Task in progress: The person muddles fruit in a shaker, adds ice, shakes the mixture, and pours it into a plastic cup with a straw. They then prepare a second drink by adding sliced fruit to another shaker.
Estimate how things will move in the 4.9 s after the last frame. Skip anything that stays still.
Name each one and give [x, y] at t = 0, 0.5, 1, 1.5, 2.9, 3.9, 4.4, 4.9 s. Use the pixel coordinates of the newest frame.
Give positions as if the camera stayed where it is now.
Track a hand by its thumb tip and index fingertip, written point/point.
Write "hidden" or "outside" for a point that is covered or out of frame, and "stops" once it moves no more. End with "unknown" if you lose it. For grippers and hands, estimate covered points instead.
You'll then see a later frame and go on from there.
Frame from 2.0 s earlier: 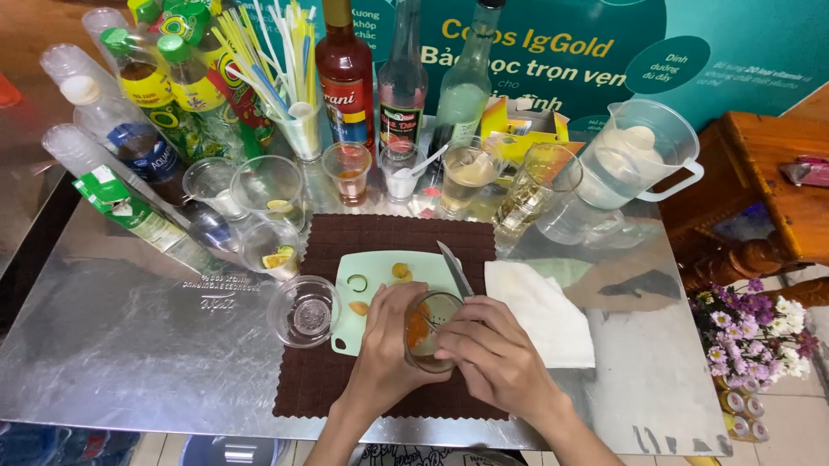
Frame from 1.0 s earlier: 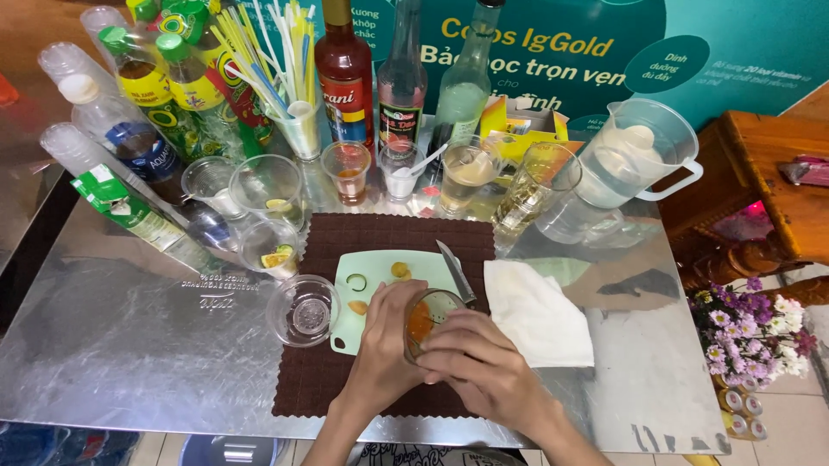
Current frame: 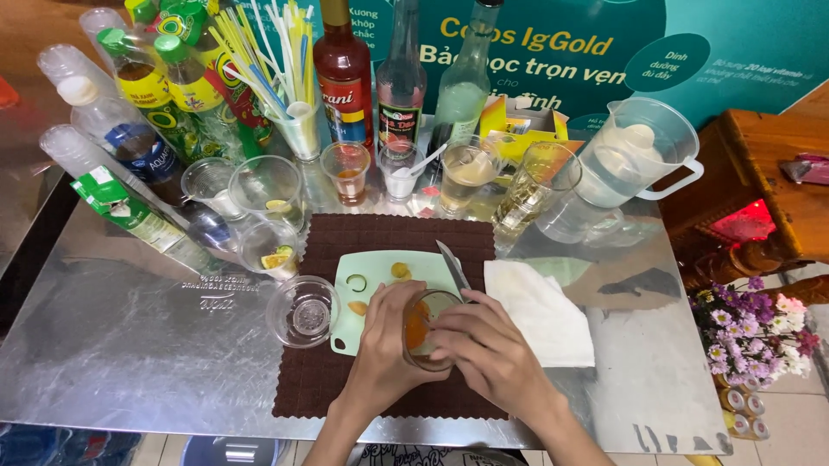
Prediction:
left hand: [453, 346]/[423, 291] [464, 356]/[425, 290] [456, 363]/[423, 290] [453, 349]/[426, 289] [463, 356]/[425, 288] [451, 351]/[423, 290] [452, 360]/[423, 290] [457, 357]/[422, 289]
right hand: [443, 352]/[432, 341] [437, 358]/[435, 353] [423, 377]/[426, 358] [424, 373]/[423, 350] [441, 360]/[439, 356] [442, 351]/[435, 345] [425, 374]/[426, 360] [426, 374]/[420, 350]

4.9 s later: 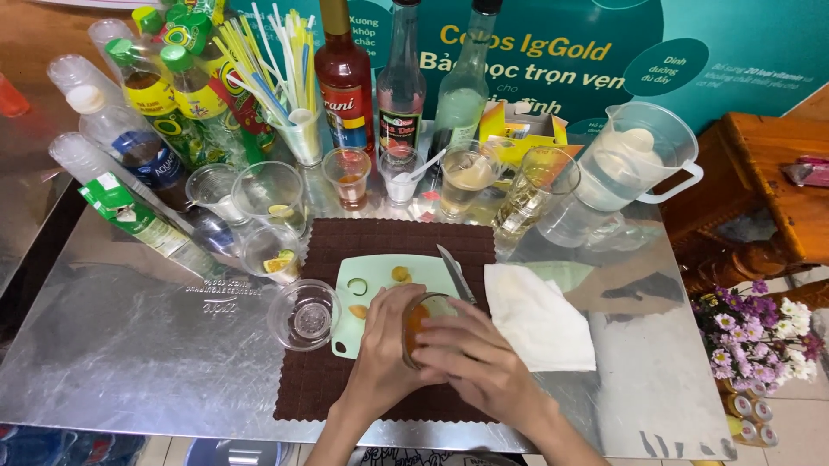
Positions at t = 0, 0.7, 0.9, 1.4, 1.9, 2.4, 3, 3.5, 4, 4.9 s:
long metal spoon: hidden hidden [444, 329] [446, 328] [443, 333] [437, 339] [437, 343] [436, 347] [436, 335] [437, 334]
right hand: [423, 378]/[416, 354] [435, 368]/[427, 352] [440, 351]/[443, 341] [441, 356]/[440, 346] [439, 355]/[442, 350] [445, 364]/[434, 353] [428, 379]/[421, 365] [438, 366]/[435, 359] [446, 357]/[440, 350] [432, 358]/[429, 343]

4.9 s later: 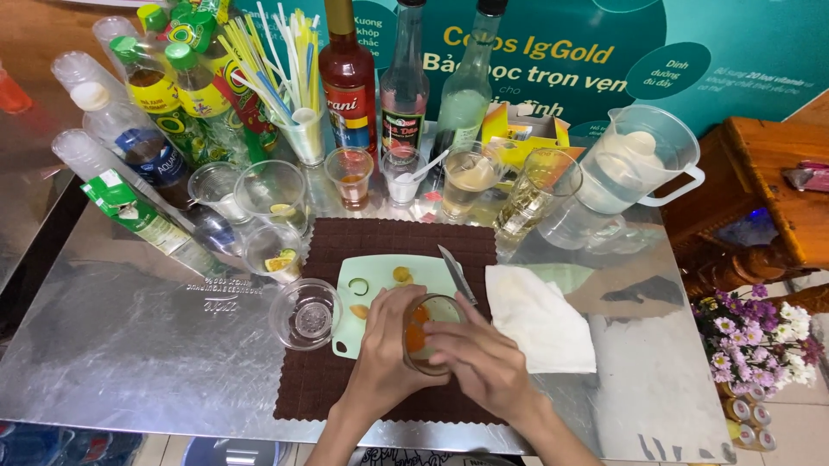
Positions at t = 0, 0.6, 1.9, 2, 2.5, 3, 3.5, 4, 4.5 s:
clear plastic cocktail shaker: [431, 334] [433, 336] [433, 336] [435, 338] [426, 331] [417, 332] [413, 339] [423, 341] [413, 335]
long metal spoon: [438, 336] [439, 335] [437, 331] [439, 336] [438, 338] [438, 339] [437, 341] [443, 344] [456, 347]
left hand: [453, 355]/[423, 294] [454, 357]/[426, 297] [453, 361]/[424, 297] [455, 364]/[426, 299] [451, 376]/[416, 292] [442, 369]/[407, 294] [443, 367]/[407, 301] [451, 376]/[420, 299] [444, 368]/[409, 293]
right hand: [433, 360]/[430, 345] [448, 350]/[447, 342] [447, 348]/[439, 348] [445, 359]/[439, 356] [426, 374]/[421, 363] [418, 370]/[411, 363] [445, 373]/[447, 355] [444, 349]/[440, 352] [490, 344]/[480, 348]

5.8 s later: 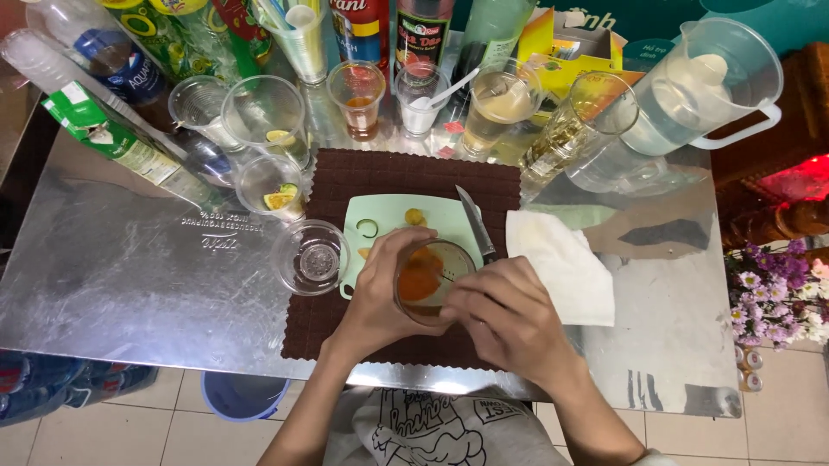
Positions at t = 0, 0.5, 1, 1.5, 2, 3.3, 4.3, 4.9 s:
right hand: [446, 306]/[451, 304] [450, 308]/[433, 306] [453, 312]/[449, 312] [452, 297]/[444, 296] [441, 308]/[434, 307] [449, 309]/[444, 308] [437, 320]/[438, 311] [444, 313]/[451, 303]

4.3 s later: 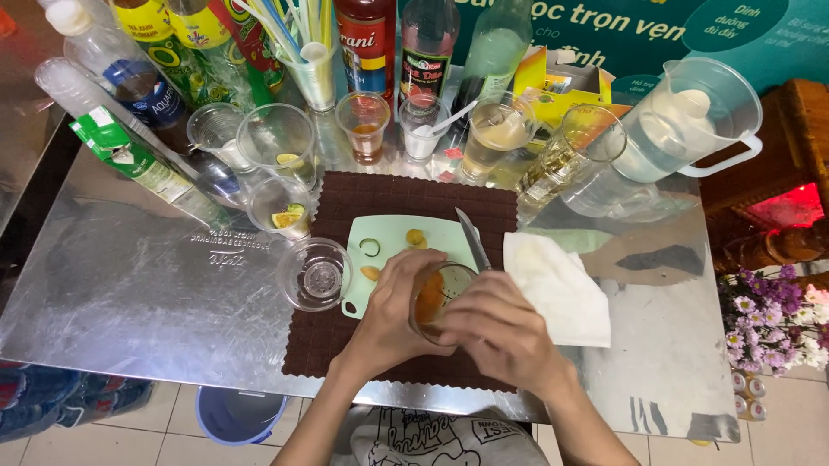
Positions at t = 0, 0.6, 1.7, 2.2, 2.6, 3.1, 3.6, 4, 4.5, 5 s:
clear plastic cocktail shaker: [443, 302] [443, 301] [429, 304] [404, 330] [366, 358] [333, 361] [357, 358] [407, 335] [399, 369] [376, 373]
long metal spoon: hidden hidden [588, 260] [464, 269] [452, 255] stops
left hand: [460, 344]/[443, 259] [464, 338]/[442, 260] [457, 334]/[424, 262] [441, 370]/[399, 286] [404, 397]/[356, 308] [371, 420]/[311, 306] [385, 395]/[339, 311] [436, 350]/[391, 281] [432, 403]/[383, 315] [426, 407]/[366, 325]
right hand: [437, 335]/[438, 326] [444, 328]/[451, 318] [674, 282]/[656, 276] [476, 293]/[474, 283] [461, 306]/[457, 288] [433, 304]/[428, 280] [448, 279]/[450, 260] [477, 273]/[475, 264] [501, 289]/[505, 265] [558, 305]/[560, 283]

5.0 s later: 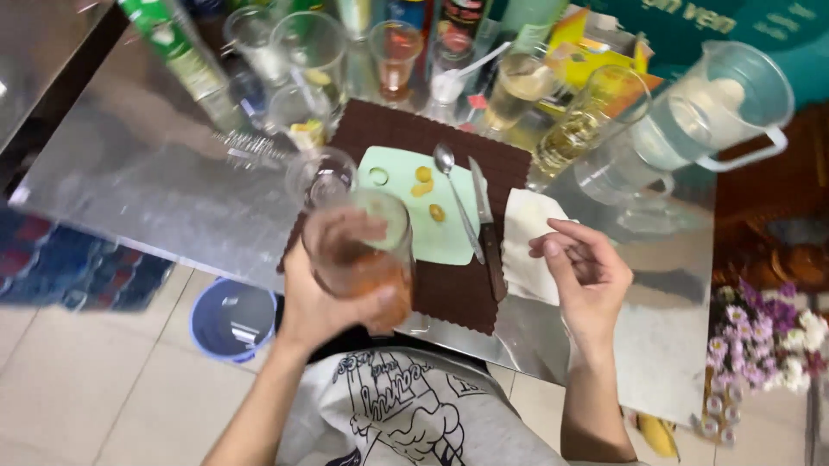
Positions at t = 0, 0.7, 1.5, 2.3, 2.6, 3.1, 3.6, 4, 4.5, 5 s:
clear plastic cocktail shaker: [363, 256] [205, 323] outside outside outside outside outside outside outside outside
left hand: [403, 294]/[362, 215] [264, 368]/[186, 260] outside outside outside outside outside outside outside outside
right hand: [547, 243]/[554, 222] [441, 305]/[431, 294] [197, 391]/[176, 385] outside outside outside outside outside outside outside

